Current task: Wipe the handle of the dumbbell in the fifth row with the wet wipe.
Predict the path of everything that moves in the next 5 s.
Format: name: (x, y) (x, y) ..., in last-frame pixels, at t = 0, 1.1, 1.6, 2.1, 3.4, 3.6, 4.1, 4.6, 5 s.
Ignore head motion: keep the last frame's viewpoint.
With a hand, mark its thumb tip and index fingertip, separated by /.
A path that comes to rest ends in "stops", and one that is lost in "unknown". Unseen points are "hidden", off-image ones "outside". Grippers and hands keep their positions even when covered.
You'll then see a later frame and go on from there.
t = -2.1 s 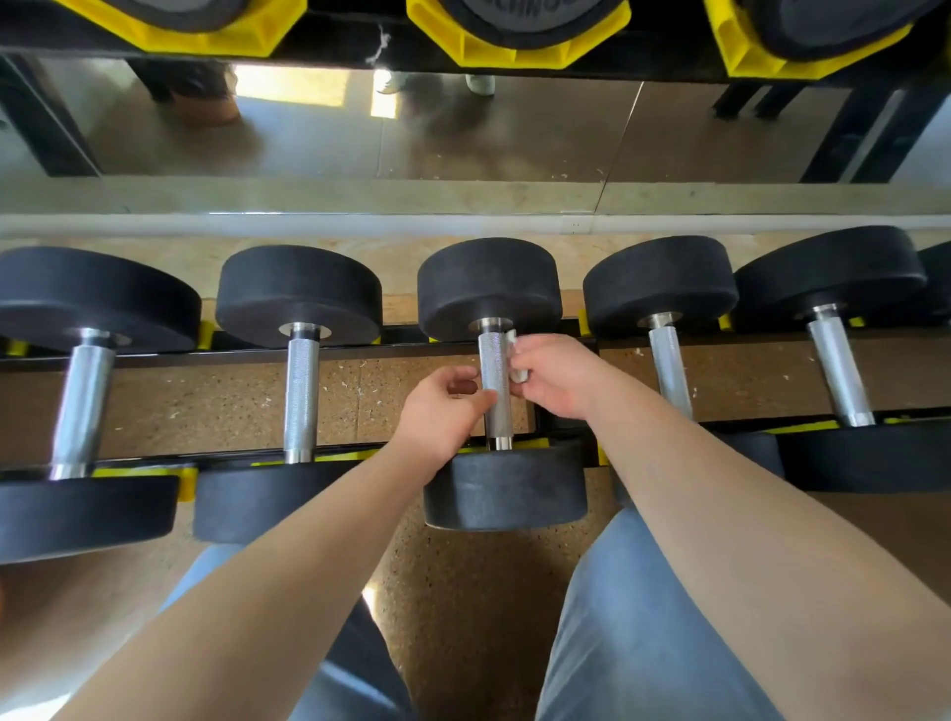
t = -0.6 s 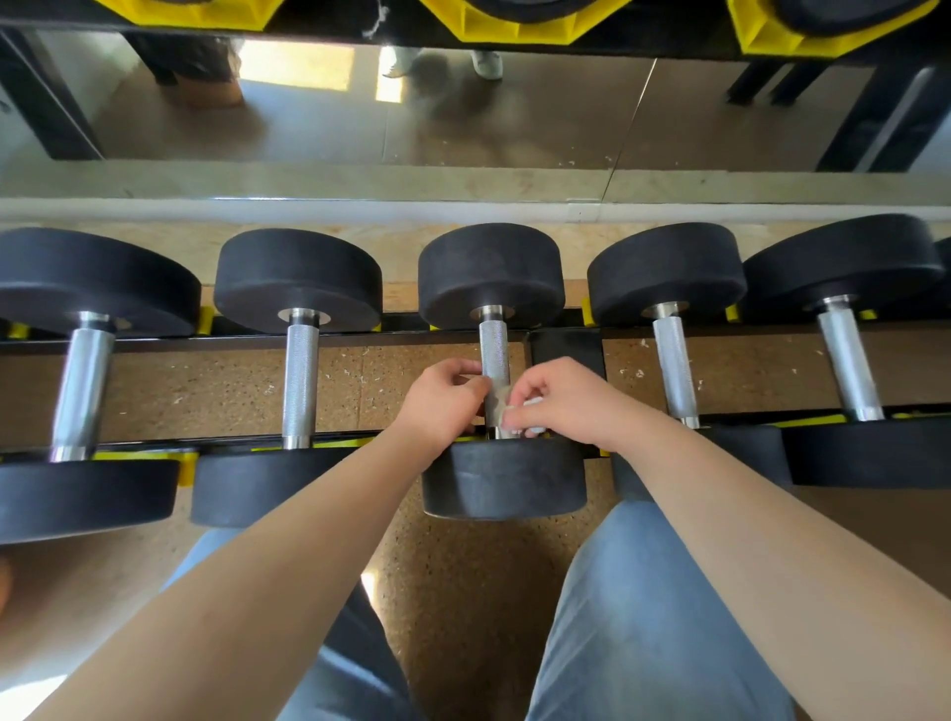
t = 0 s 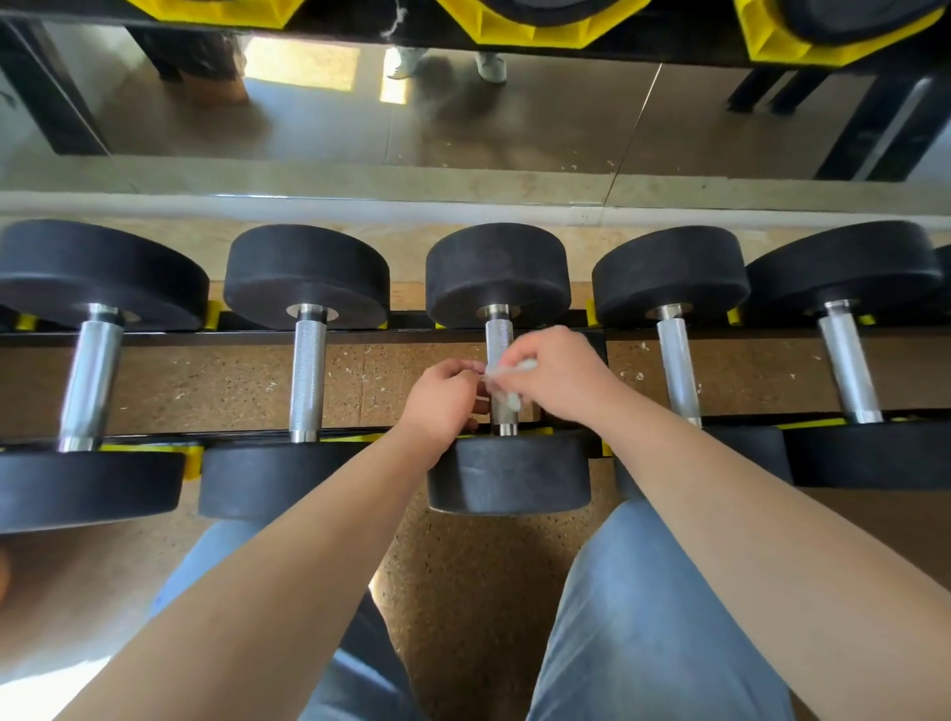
small white wet wipe: (513, 381) (495, 347) (486, 363) (506, 385) (486, 414) (482, 391) (480, 354) (476, 337) (510, 397)
left hand: (471, 375)/(489, 369) (464, 369)/(482, 361) (462, 374)/(481, 362) (480, 370)/(494, 367) (496, 420)/(484, 420) (487, 389)/(489, 367) (485, 360)/(510, 350) (483, 340)/(498, 325) (510, 389)/(507, 387)
right hand: (488, 376)/(496, 376) (500, 337)/(493, 333) (498, 348)/(477, 348) (492, 385)/(487, 361) (532, 350)/(509, 343) (536, 349)/(517, 344) (540, 348)/(522, 344) (545, 345)/(526, 340) (535, 348)/(515, 349)

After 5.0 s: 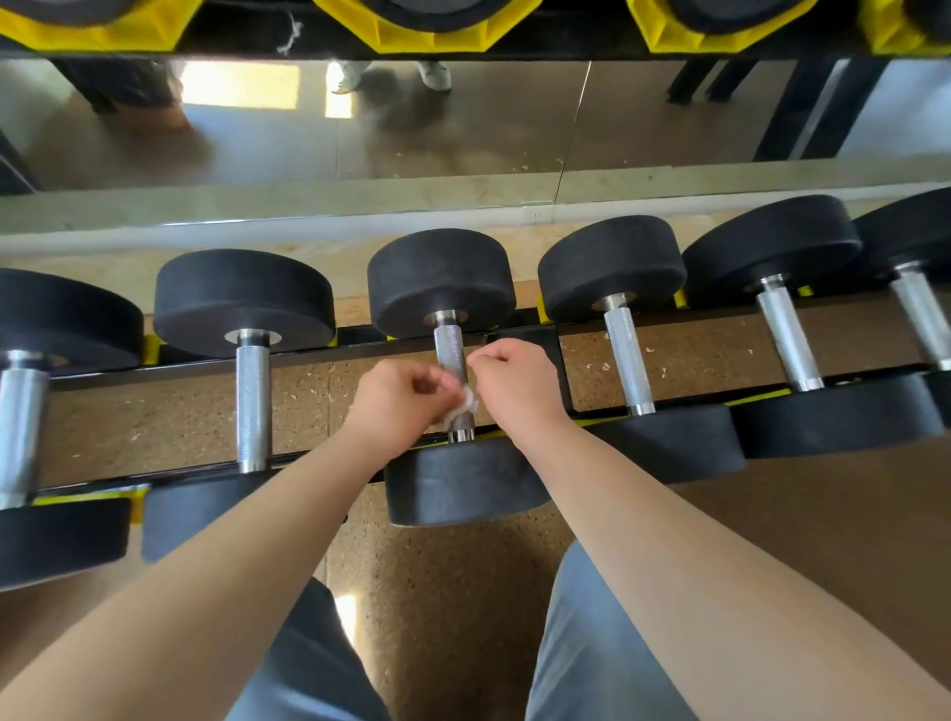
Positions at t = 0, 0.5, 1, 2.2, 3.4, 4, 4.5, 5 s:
small white wet wipe: (462, 403) (457, 383) (464, 347) (469, 407) (471, 347) (434, 385) (436, 423) (463, 422)
left hand: (462, 395)/(458, 393) (446, 387)/(449, 370) (438, 388)/(442, 355) (429, 383)/(441, 359) (422, 380)/(438, 368) (424, 388)/(447, 390) (431, 426)/(443, 415) (461, 431)/(459, 424)
right hand: (482, 351)/(463, 354) (455, 379)/(446, 357) (468, 352)/(446, 342) (468, 408)/(458, 390) (469, 359)/(456, 331) (472, 390)/(454, 380) (497, 369)/(478, 351) (478, 370)/(458, 361)

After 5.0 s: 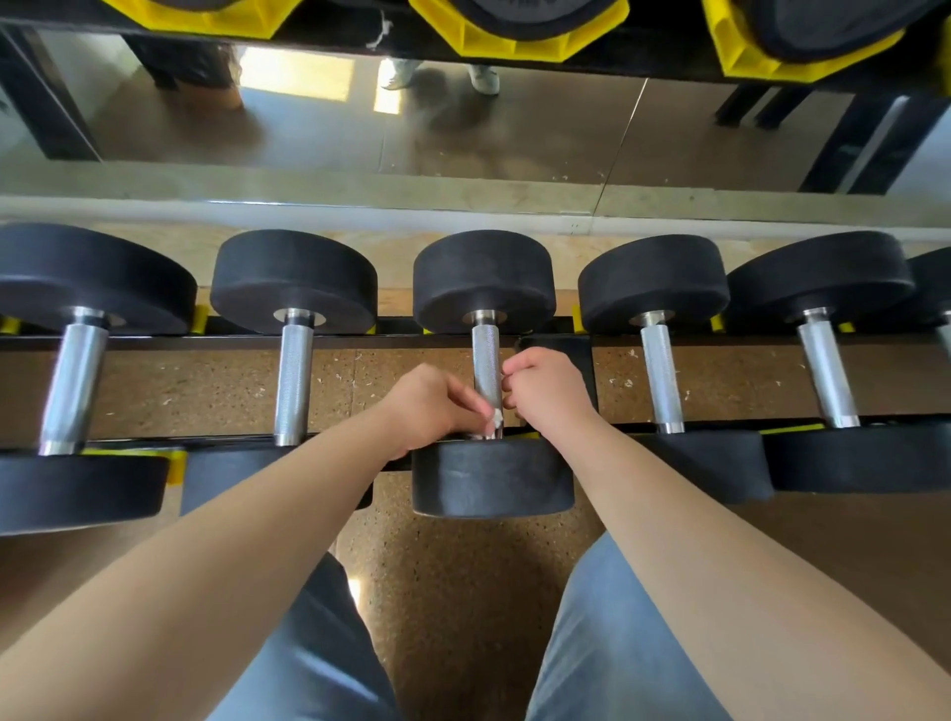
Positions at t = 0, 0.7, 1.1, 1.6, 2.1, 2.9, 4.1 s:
small white wet wipe: (493, 421) (495, 392) (505, 416) (512, 356) (499, 365) (503, 383) (307, 425)
left hand: (491, 429)/(490, 422) (496, 401)/(500, 379) (508, 409)/(518, 408) (514, 370)/(522, 370) (474, 355)/(483, 332) (473, 378)/(478, 345) (277, 376)/(275, 342)
right hand: (511, 371)/(492, 360) (515, 370)/(498, 364) (536, 359)/(513, 351) (532, 361)/(513, 350) (482, 367)/(491, 354) (501, 393)/(492, 396) (310, 404)/(306, 432)

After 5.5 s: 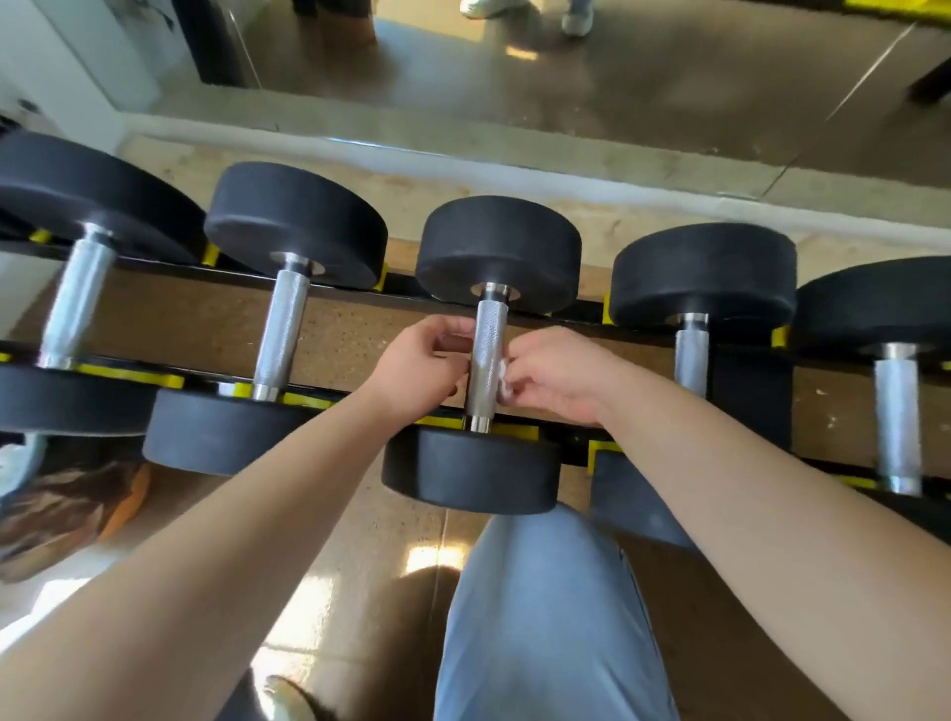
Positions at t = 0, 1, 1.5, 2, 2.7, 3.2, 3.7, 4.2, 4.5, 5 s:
small white wet wipe: (504, 381) (468, 354) (457, 352) (506, 318) (467, 340) (462, 395) (461, 409) (467, 363) (477, 318) (508, 362)
left hand: (463, 355)/(481, 329) (466, 347)/(490, 337) (450, 344)/(485, 336) (467, 334)/(486, 340) (464, 330)/(480, 331) (466, 393)/(479, 392) (461, 404)/(491, 401) (466, 360)/(475, 359) (490, 311)/(485, 306) (502, 374)/(501, 377)
right hand: (501, 381)/(485, 373) (464, 340)/(483, 344) (463, 342)/(463, 337) (505, 315)/(498, 310) (512, 364)/(483, 342) (515, 313)/(499, 308) (515, 315)/(505, 309) (516, 313)/(504, 309) (505, 313)/(504, 311) (514, 318)/(493, 317)

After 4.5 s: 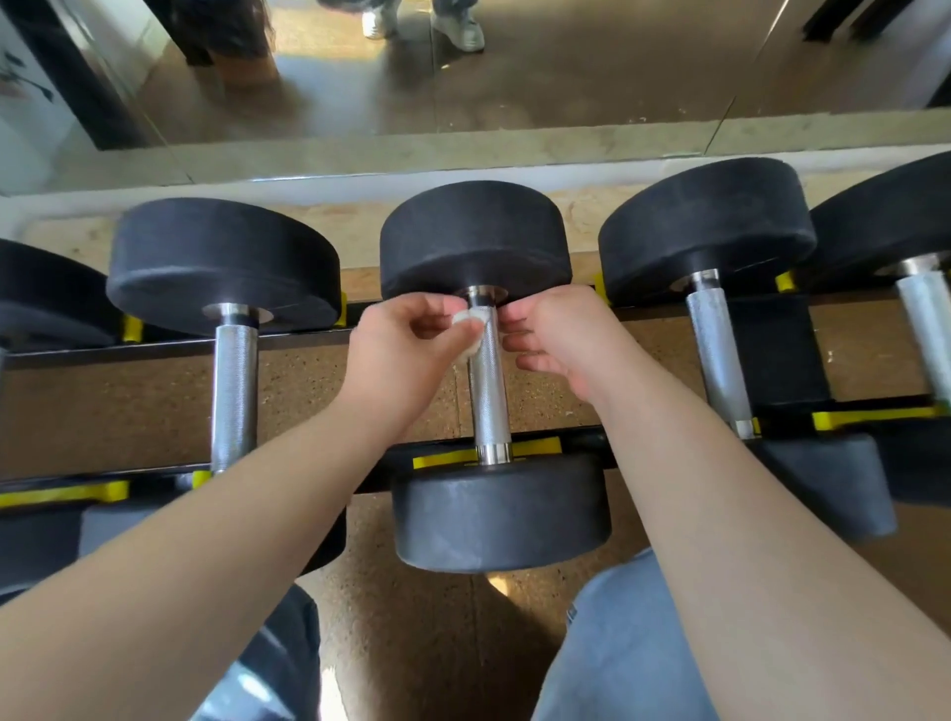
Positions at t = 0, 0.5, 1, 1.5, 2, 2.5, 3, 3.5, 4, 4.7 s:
small white wet wipe: (468, 329) (516, 371) (507, 390) (478, 342) (461, 409) (459, 379) (459, 361) (457, 339) (479, 358) (498, 335)
left hand: (481, 318)/(474, 313) (512, 388)/(511, 392) (495, 407)/(504, 396) (465, 364)/(474, 355) (467, 402)/(473, 380) (467, 358)/(478, 349) (459, 373)/(503, 333) (461, 342)/(491, 316) (495, 354)/(493, 346) (498, 337)/(481, 328)
right hand: (494, 317)/(492, 316) (507, 320)/(482, 325) (513, 319)/(483, 330) (503, 322)/(480, 331) (507, 320)/(480, 324) (501, 322)/(474, 329) (503, 314)/(483, 324) (509, 331)/(494, 341) (518, 346)/(494, 354) (515, 357)/(502, 336)

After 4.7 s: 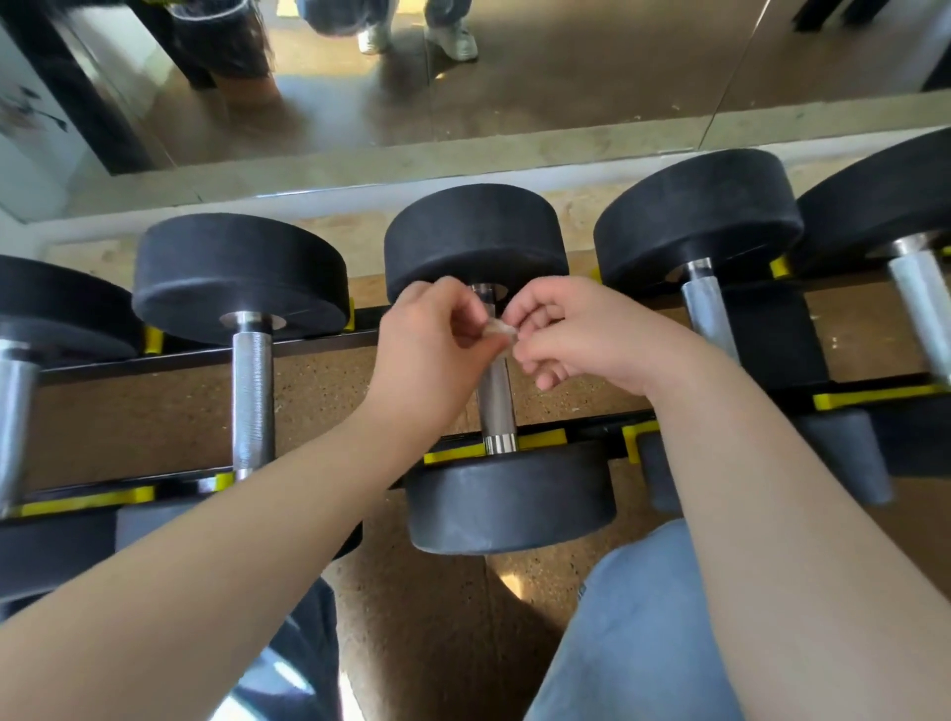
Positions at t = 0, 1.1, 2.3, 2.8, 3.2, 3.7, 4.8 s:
small white wet wipe: (499, 330) (514, 361) (499, 324) (487, 352) (492, 316) (464, 326) (464, 365)
left hand: (499, 333)/(483, 324) (481, 350)/(473, 321) (482, 354)/(490, 344) (482, 354)/(502, 350) (459, 375)/(491, 356) (448, 365)/(461, 337) (453, 363)/(487, 338)
right hand: (516, 351)/(504, 332) (503, 344)/(474, 328) (494, 323)/(493, 304) (477, 354)/(476, 341) (492, 300)/(491, 289) (509, 348)/(472, 326) (466, 367)/(457, 364)

